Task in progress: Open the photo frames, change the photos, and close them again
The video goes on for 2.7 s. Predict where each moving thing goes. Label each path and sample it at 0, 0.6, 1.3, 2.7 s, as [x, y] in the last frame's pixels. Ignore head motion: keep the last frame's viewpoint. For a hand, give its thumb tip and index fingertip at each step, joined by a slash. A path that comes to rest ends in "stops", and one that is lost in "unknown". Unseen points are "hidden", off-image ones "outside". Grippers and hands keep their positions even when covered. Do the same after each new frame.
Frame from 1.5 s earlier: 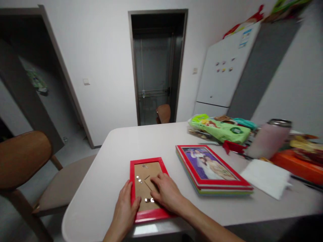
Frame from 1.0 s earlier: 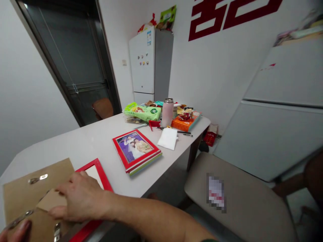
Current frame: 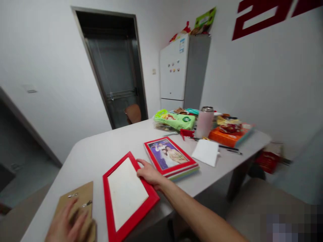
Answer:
red photo frame: [127, 192] [132, 190] [133, 196] [133, 196]
wedding photo with white back: [126, 191] [84, 206] [93, 216] [128, 193]
right hand: [138, 174]/[135, 161] [136, 178]/[136, 163] [128, 189]/[127, 178] [139, 177]/[132, 174]

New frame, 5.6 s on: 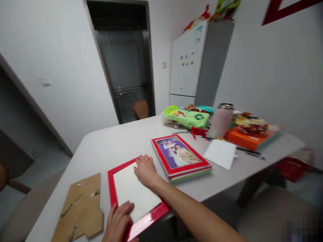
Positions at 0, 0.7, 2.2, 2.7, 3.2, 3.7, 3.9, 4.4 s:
red photo frame: [135, 194] [125, 198] [105, 210] [85, 225] [85, 225] [85, 225] [85, 225] [79, 218]
brown backing board with stand: [81, 208] [81, 208] [81, 208] [79, 212] [85, 209] [127, 180] [139, 188] [131, 191]
left hand: [137, 237]/[133, 227] outside/[134, 226] outside/[133, 231] outside/[65, 228] [76, 234]/[70, 213] [131, 219]/[117, 191] [157, 233]/[136, 193] outside/[124, 224]
right hand: [135, 166]/[136, 164] [138, 163]/[137, 166] [134, 173]/[135, 175] [81, 238]/[86, 217] [104, 218]/[98, 199] [150, 187]/[143, 175] [157, 193]/[151, 183] [145, 201]/[141, 193]

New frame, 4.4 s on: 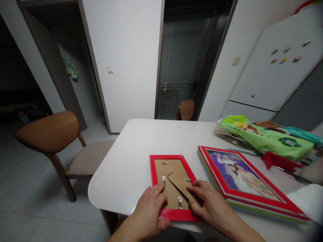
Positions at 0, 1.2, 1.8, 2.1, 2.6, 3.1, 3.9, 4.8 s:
left hand: [167, 228]/[167, 207] [163, 222]/[160, 204] [161, 219]/[160, 205] [162, 220]/[161, 203] [162, 221]/[162, 199] [163, 221]/[160, 207] [164, 223]/[161, 209] [164, 225]/[163, 202]
right hand: [192, 201]/[185, 190] [183, 178]/[179, 177] [185, 179]/[177, 173] [184, 178]/[180, 180] [185, 180]/[183, 184] [172, 207]/[166, 206] [159, 180]/[156, 183] [163, 162]/[163, 164]

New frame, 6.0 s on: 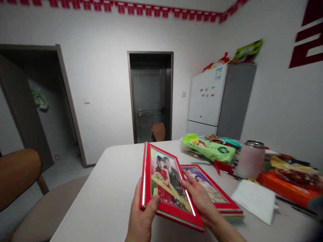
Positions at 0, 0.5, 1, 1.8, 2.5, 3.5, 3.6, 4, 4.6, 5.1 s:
red photo frame: [168, 184] [203, 184] [168, 178] [141, 174] [141, 174] [171, 230] [164, 234] [154, 230] [153, 222] [149, 221]
brown backing board with stand: hidden hidden hidden hidden hidden [169, 226] [163, 232] [153, 226] [152, 219] [148, 220]
wedding photo with white back: [168, 181] [203, 184] [168, 177] [140, 171] stops
stack of photo frames with purple portrait on top: [211, 192] [211, 192] [170, 192] [137, 170] stops
left hand: [156, 194]/[146, 176] [196, 201]/[187, 185] [154, 185]/[153, 183] [138, 154]/[129, 142] [122, 157]/[135, 174] outside outside outside [139, 236]/[135, 209] [132, 236]/[131, 209]
right hand: [180, 178]/[181, 168] [211, 177]/[205, 171] [179, 180]/[174, 181] [143, 159]/[148, 139] [149, 154]/[148, 175] [188, 204]/[184, 191] unknown

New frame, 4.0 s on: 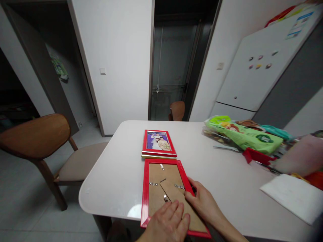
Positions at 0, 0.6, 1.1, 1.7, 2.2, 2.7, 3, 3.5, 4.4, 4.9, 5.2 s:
red photo frame: [169, 195] [168, 189] [165, 188] [164, 188] [165, 188] [170, 191] [169, 189] [177, 188] [177, 193] [174, 191] [174, 191]
brown backing board with stand: [168, 192] [167, 186] [163, 186] [163, 186] [164, 185] [155, 179] [130, 184] [121, 184] stops
wedding photo with white back: [164, 144] [164, 144] [164, 144] [164, 144] [164, 144] [164, 144] [164, 144] [174, 183] [147, 188] [147, 187] [150, 167]
left hand: [186, 226]/[189, 216] [155, 196]/[152, 175] [148, 195]/[147, 175] [147, 196]/[147, 175] [149, 193]/[148, 174] [145, 174]/[146, 172] [123, 175]/[124, 178] [157, 182]/[151, 168] [128, 184]/[130, 168] [146, 210]/[147, 183] [144, 192]/[149, 174]
right hand: [187, 191]/[182, 177] [180, 179]/[176, 175] [159, 186]/[155, 183] [160, 165]/[159, 166] [168, 190]/[167, 180] [165, 185]/[161, 172] [182, 179]/[182, 170] [189, 176]/[185, 163] [192, 181]/[189, 175] [160, 180]/[157, 175] [160, 167]/[154, 168]

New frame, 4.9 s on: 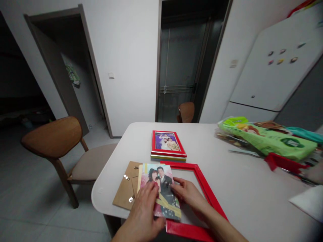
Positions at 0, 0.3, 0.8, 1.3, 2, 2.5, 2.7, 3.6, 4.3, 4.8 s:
wedding photo with white back: [159, 190] [163, 169] [192, 192] [190, 193] [185, 192] [188, 190] [189, 190] [187, 191] [183, 191] [187, 193]
left hand: [158, 214]/[158, 185] [156, 195]/[161, 176] [172, 202]/[168, 180] [183, 228]/[180, 198] outside/[177, 205] [175, 241]/[181, 223] [174, 241]/[180, 223] [172, 239]/[180, 225] [158, 233]/[165, 208] [124, 212]/[125, 190]
right hand: [171, 183]/[168, 178] [173, 170]/[166, 170] [198, 178]/[196, 170] [194, 181]/[193, 174] [197, 187]/[195, 178] [195, 176]/[194, 177] [194, 174]/[195, 177] [196, 177]/[193, 174] [182, 187]/[179, 179] [139, 206]/[135, 184]

